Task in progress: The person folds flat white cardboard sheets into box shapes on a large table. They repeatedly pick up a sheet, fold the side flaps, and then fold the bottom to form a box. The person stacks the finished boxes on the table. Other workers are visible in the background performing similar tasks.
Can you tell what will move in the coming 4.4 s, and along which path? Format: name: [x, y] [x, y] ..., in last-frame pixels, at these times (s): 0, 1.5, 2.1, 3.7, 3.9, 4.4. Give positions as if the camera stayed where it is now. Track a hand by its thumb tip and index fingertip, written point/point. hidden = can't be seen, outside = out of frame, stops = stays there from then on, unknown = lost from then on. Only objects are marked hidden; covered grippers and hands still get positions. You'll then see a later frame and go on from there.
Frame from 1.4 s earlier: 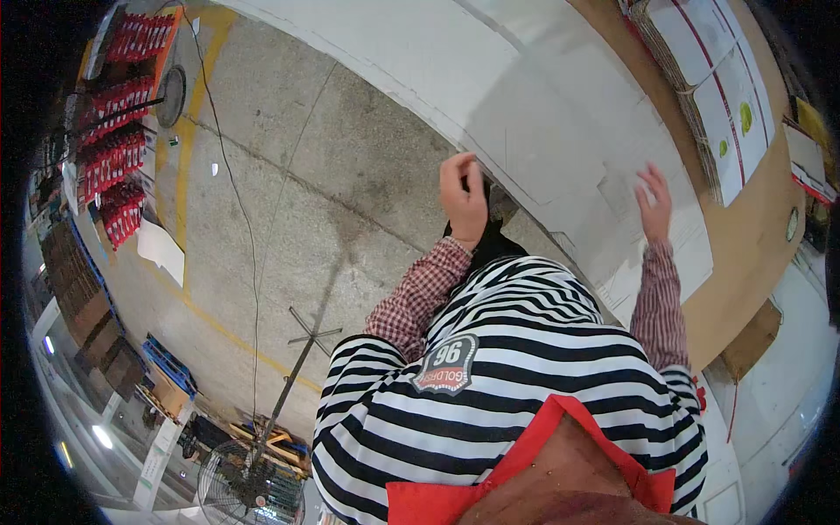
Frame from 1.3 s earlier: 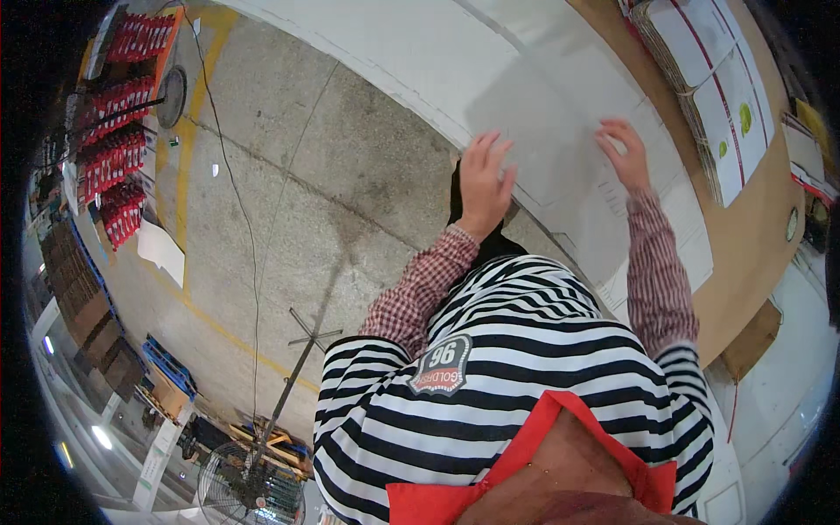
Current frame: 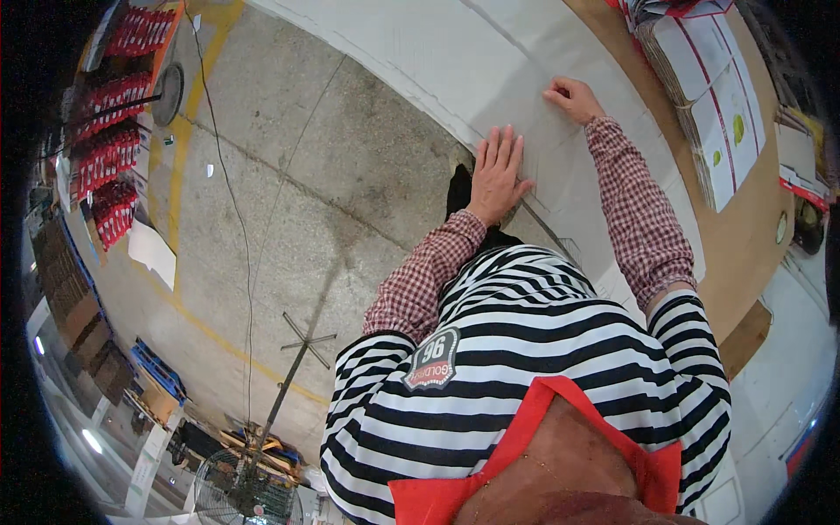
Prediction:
fanned stack of white cardboard sheets: [492, 105] [492, 105] [492, 105] [685, 242] [685, 240] [675, 226]
right hand: [547, 95]/[556, 95] [565, 117]/[564, 113] [564, 119]/[564, 114] [659, 296]/[655, 270] [658, 289]/[659, 264] [625, 275]/[621, 244]

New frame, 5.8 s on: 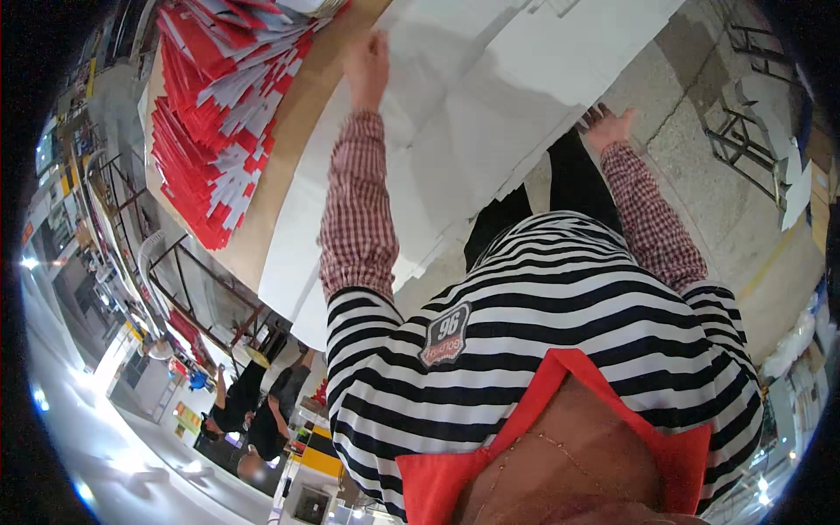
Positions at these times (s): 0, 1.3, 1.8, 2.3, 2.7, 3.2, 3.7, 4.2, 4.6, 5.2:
fanned stack of white cardboard sheets: [499, 131] [436, 200] [418, 218] [426, 211] [419, 215] [425, 235] [500, 24] [516, 7] outside outside
left hand: [391, 38]/[384, 36] [359, 217]/[357, 207] [392, 213]/[386, 194] [392, 220]/[390, 205] [390, 224]/[378, 207] [413, 186]/[408, 178] [450, 47]/[442, 53] [471, 25]/[465, 4] [471, 28]/[467, 3] [462, 18]/[459, 0]
right hand: [635, 106]/[595, 102] [558, 167]/[533, 155] [468, 222]/[466, 214] [468, 222]/[462, 222] [478, 218]/[463, 219] [458, 237]/[458, 225] [551, 29]/[556, 37] [557, 13]/[553, 25] [553, 8]/[552, 21] [579, 7]/[576, 23]

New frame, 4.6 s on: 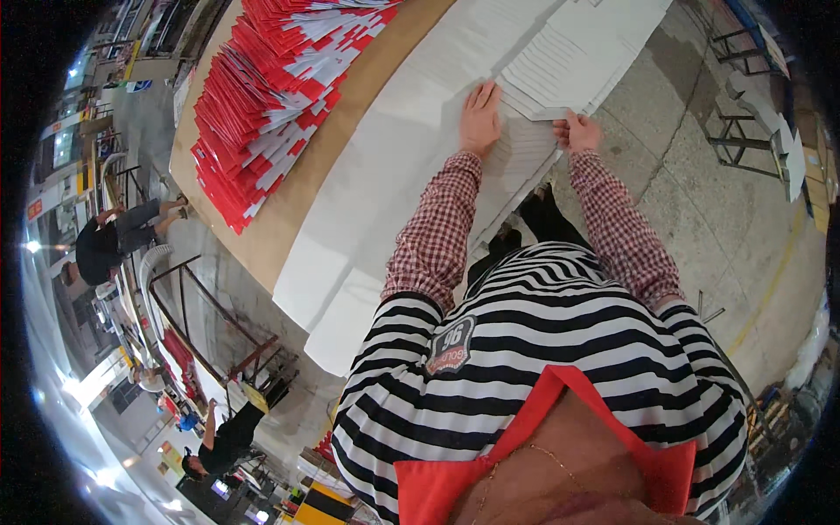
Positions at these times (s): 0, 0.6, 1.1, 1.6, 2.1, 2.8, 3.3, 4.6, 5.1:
fanned stack of white cardboard sheets: [541, 94] [552, 90] [540, 104] [526, 118] [485, 184] [467, 209] [450, 222] [488, 229] [471, 185]
left hand: [495, 110]/[498, 88] [490, 101]/[492, 84] [488, 78]/[486, 80] [440, 148]/[439, 144] [404, 211]/[402, 203] [377, 250]/[376, 244] [378, 264]/[376, 255] [434, 232]/[429, 230] [422, 201]/[419, 200]
right hand: [568, 108]/[564, 119] [592, 111]/[585, 123] [638, 106]/[611, 107] [656, 81]/[623, 76] [588, 160]/[555, 157] [565, 209]/[536, 215] [545, 218]/[532, 217] [567, 179]/[560, 186] [538, 163]/[532, 169]

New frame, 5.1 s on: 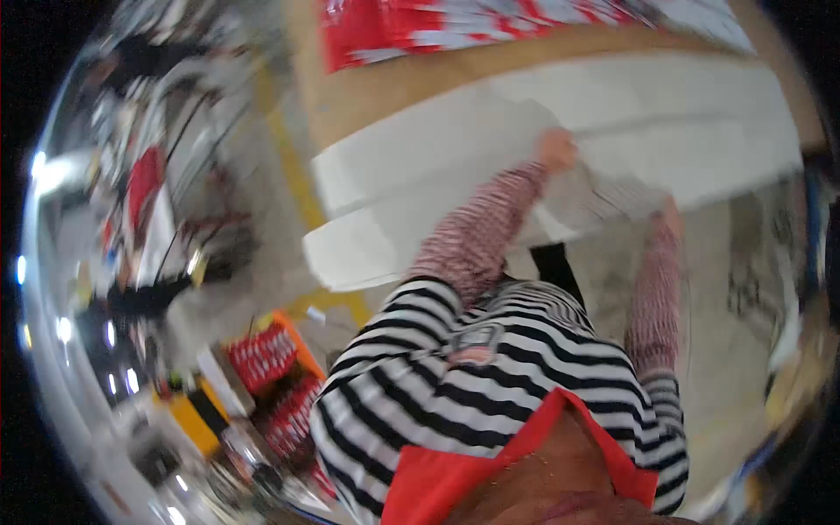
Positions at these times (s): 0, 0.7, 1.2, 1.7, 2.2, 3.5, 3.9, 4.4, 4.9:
fanned stack of white cardboard sheets: [617, 171] [640, 170] [608, 174] [547, 200] [485, 215] [574, 167] [578, 177] [632, 157] [662, 154]
left hand: [573, 149]/[567, 146] [588, 131]/[583, 123] [553, 111]/[550, 105] [482, 95]/[473, 84] [408, 184]/[410, 180] [509, 160]/[516, 163] [503, 145]/[496, 143] [582, 121]/[577, 116] [605, 135]/[602, 144]
right hand: [672, 197]/[660, 198] [684, 201]/[673, 205] [684, 246]/[665, 234] [641, 243]/[616, 225] [574, 262]/[547, 247] [612, 232]/[589, 208] [669, 186]/[667, 192] [705, 174]/[699, 178] [679, 235]/[665, 231]

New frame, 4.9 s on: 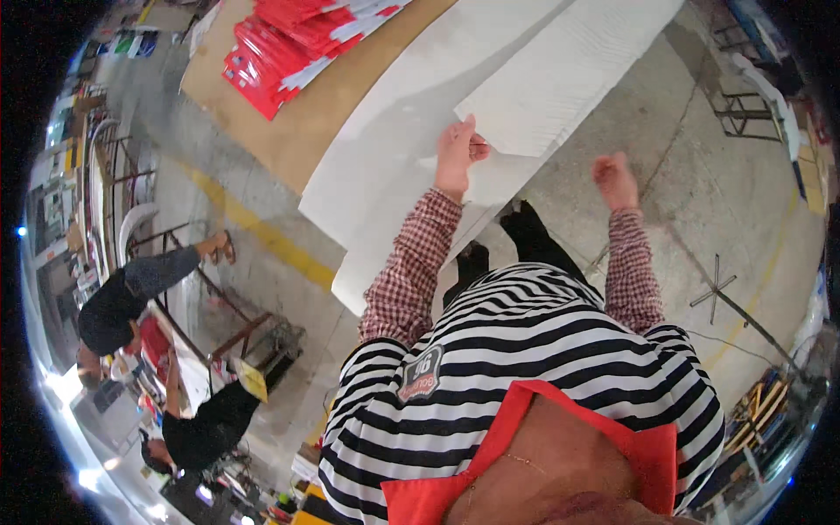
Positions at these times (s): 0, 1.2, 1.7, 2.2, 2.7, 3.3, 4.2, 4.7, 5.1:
fanned stack of white cardboard sheets: [538, 98] [461, 160] [423, 194] [418, 211] [441, 197] [467, 234] [353, 365] [359, 359] [319, 362]
left hand: [468, 124]/[473, 132] [404, 143]/[397, 144] [355, 217]/[354, 210] [358, 232]/[354, 222] [372, 218]/[367, 207] [394, 228]/[410, 235] [332, 359]/[341, 350] [329, 369]/[341, 361] [294, 363]/[307, 360]
right hand: [617, 156]/[601, 161] [558, 167]/[538, 171] [514, 208]/[493, 201] [490, 211]/[479, 205] [524, 216]/[501, 203] [480, 266]/[472, 250] [380, 371]/[389, 355] [389, 363]/[380, 352] [341, 375]/[334, 363]

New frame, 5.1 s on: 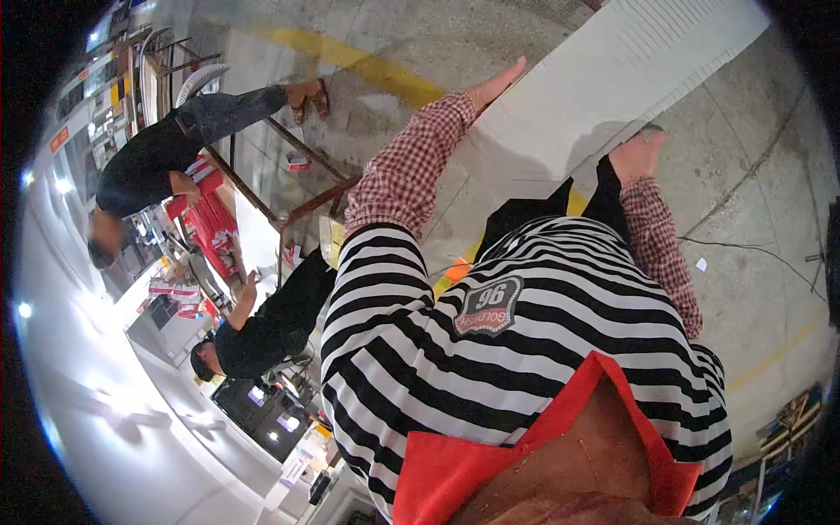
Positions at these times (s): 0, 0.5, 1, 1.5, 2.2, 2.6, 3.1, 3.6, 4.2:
fanned stack of white cardboard sheets: [610, 79] [622, 84] [540, 132] [725, 30] hidden hidden hidden hidden hidden
left hand: [528, 63]/[544, 87] [527, 100]/[530, 116] [448, 156]/[461, 162] [659, 88]/[644, 101] unknown
right hand: [661, 128]/[626, 108] [593, 170]/[569, 179] [519, 219]/[494, 223] [774, 113]/[736, 96] unknown

